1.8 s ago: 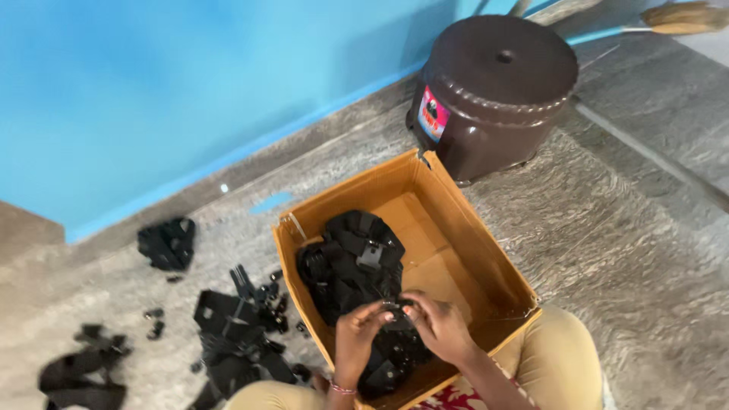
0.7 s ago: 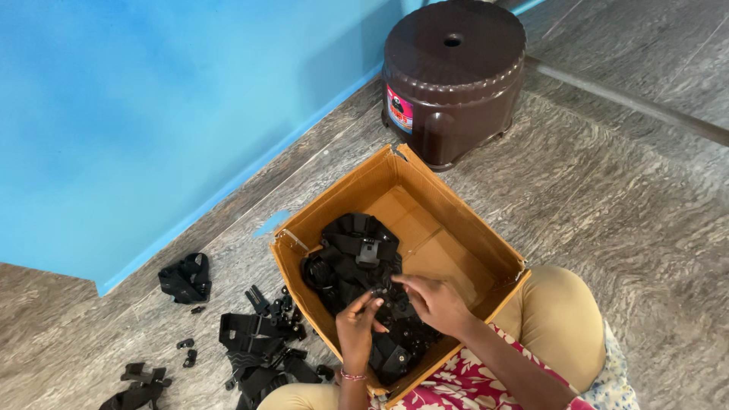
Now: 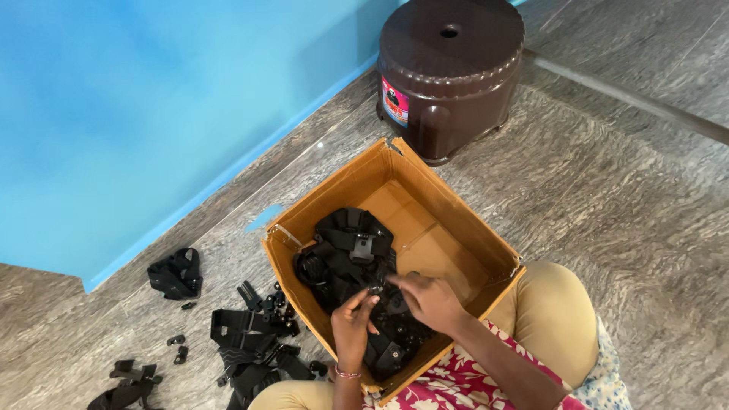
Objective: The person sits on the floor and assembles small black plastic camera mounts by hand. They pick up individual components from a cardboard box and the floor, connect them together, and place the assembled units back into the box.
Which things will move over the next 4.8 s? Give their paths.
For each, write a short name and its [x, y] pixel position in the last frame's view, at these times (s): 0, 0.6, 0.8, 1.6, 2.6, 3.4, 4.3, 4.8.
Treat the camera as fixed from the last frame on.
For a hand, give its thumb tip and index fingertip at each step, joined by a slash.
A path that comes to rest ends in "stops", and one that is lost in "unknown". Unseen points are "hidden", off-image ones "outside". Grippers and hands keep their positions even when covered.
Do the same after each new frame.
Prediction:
right hand: [403, 289]/[388, 276] [391, 301]/[389, 287] [392, 288]/[390, 281] [387, 304]/[385, 287] [387, 293]/[388, 286] [388, 301]/[386, 282] [390, 287]/[392, 284] [386, 302]/[386, 288]

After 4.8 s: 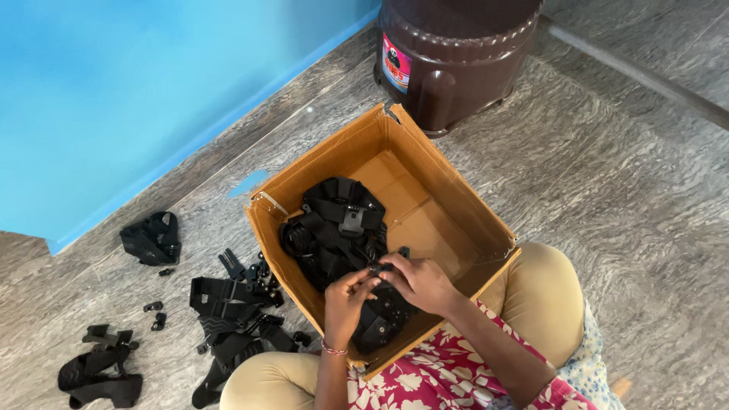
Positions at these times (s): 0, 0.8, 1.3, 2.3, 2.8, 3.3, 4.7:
left hand: [375, 281]/[374, 268] [379, 282]/[378, 270] [374, 279]/[373, 267] [374, 280]/[374, 267] [376, 282]/[376, 269] [362, 277]/[346, 255] [283, 284]/[285, 281]
right hand: [384, 276]/[386, 262] [389, 264]/[389, 256] [392, 272]/[379, 265] [386, 277]/[384, 263] [386, 263]/[388, 260] [402, 245]/[398, 242] [391, 289]/[390, 279]

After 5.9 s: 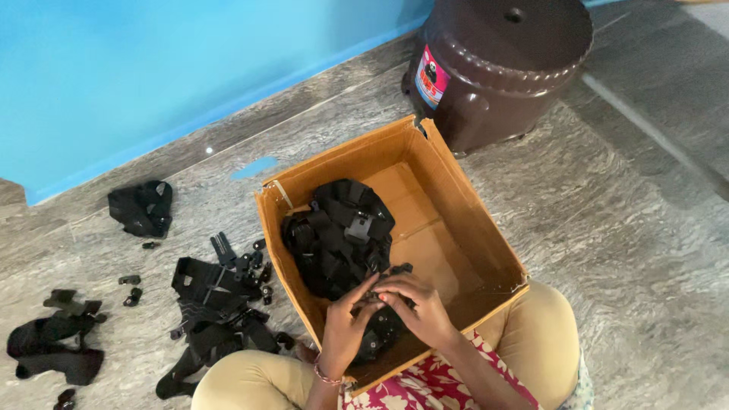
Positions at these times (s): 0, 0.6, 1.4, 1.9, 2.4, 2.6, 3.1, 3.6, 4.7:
black thumb screw: [382, 297] [391, 292] [389, 291] [392, 293] [392, 289] [391, 292] [389, 298] [392, 290] [392, 284]
left hand: [377, 306]/[376, 275] [375, 300]/[373, 282] [373, 302]/[372, 287] [375, 304]/[374, 287] [373, 302]/[371, 288] [373, 302]/[370, 289] [371, 304]/[373, 293] [375, 301]/[374, 282] [369, 294]/[376, 292]
right hand: [384, 297]/[379, 289] [387, 298]/[378, 281] [389, 293]/[386, 289] [389, 299]/[384, 289] [389, 298]/[385, 283] [387, 300]/[385, 287] [385, 305]/[385, 289] [387, 298]/[385, 286] [394, 288]/[403, 287]

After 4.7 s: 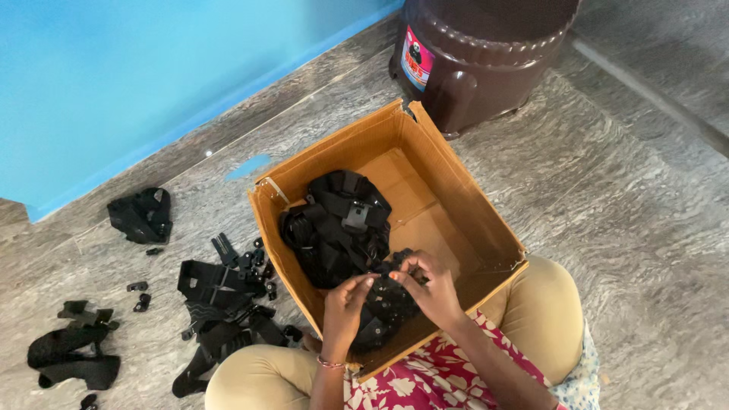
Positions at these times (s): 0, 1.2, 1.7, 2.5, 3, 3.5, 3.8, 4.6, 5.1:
small black camera mount: [375, 276] [377, 284] [378, 283] [380, 290] [378, 284] stops
black thumb screw: [392, 270] [388, 283] [390, 281] [391, 288] [391, 280] stops
left hand: [371, 282]/[378, 279] [380, 298]/[380, 281] [379, 296]/[376, 278] [383, 301]/[381, 283] [380, 298]/[376, 278] stops
right hand: [394, 274]/[403, 273] [384, 289]/[386, 275] [390, 276]/[389, 269] [389, 286]/[390, 276] [389, 278]/[392, 271] [382, 284]/[387, 279] [382, 285]/[387, 282] [383, 293]/[387, 276] [385, 281]/[396, 280]

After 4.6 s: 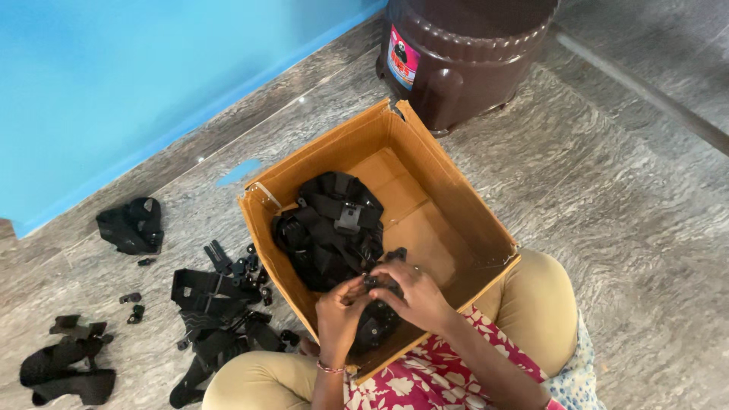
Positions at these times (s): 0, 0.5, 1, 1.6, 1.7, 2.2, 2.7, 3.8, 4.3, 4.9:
right hand: [376, 293]/[379, 276] [377, 281]/[389, 279] [375, 291]/[375, 273] [383, 285]/[384, 267] [380, 290]/[381, 273] [383, 275]/[383, 264] [378, 290]/[381, 274] [382, 272]/[388, 272] [385, 285]/[387, 269] [388, 281]/[387, 265]

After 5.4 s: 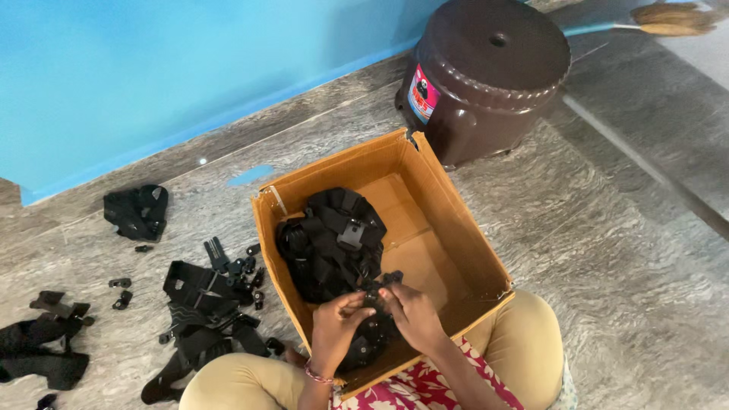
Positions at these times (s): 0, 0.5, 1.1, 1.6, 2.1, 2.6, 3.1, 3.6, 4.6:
small black camera mount: [370, 297] [368, 300] [369, 298] [369, 301] [368, 301] [362, 298] [350, 315] hidden hidden
black thumb screw: [383, 296] [384, 299] [389, 296] [396, 305] [400, 309] [395, 312] [389, 315] [383, 317] [391, 316]
left hand: [370, 310]/[364, 293] [370, 309]/[364, 294] [368, 310]/[362, 293] [367, 312]/[362, 295] [366, 312]/[360, 296] [360, 306]/[354, 289] [348, 326]/[340, 304] [323, 334]/[321, 313] [288, 331]/[289, 321]
right hand: [385, 293]/[390, 296] [373, 312]/[374, 292] [389, 294]/[384, 291] [399, 301]/[397, 303] [387, 307]/[387, 312] [386, 339]/[383, 339] [377, 364]/[370, 334] [389, 329]/[389, 317] [396, 323]/[393, 312]

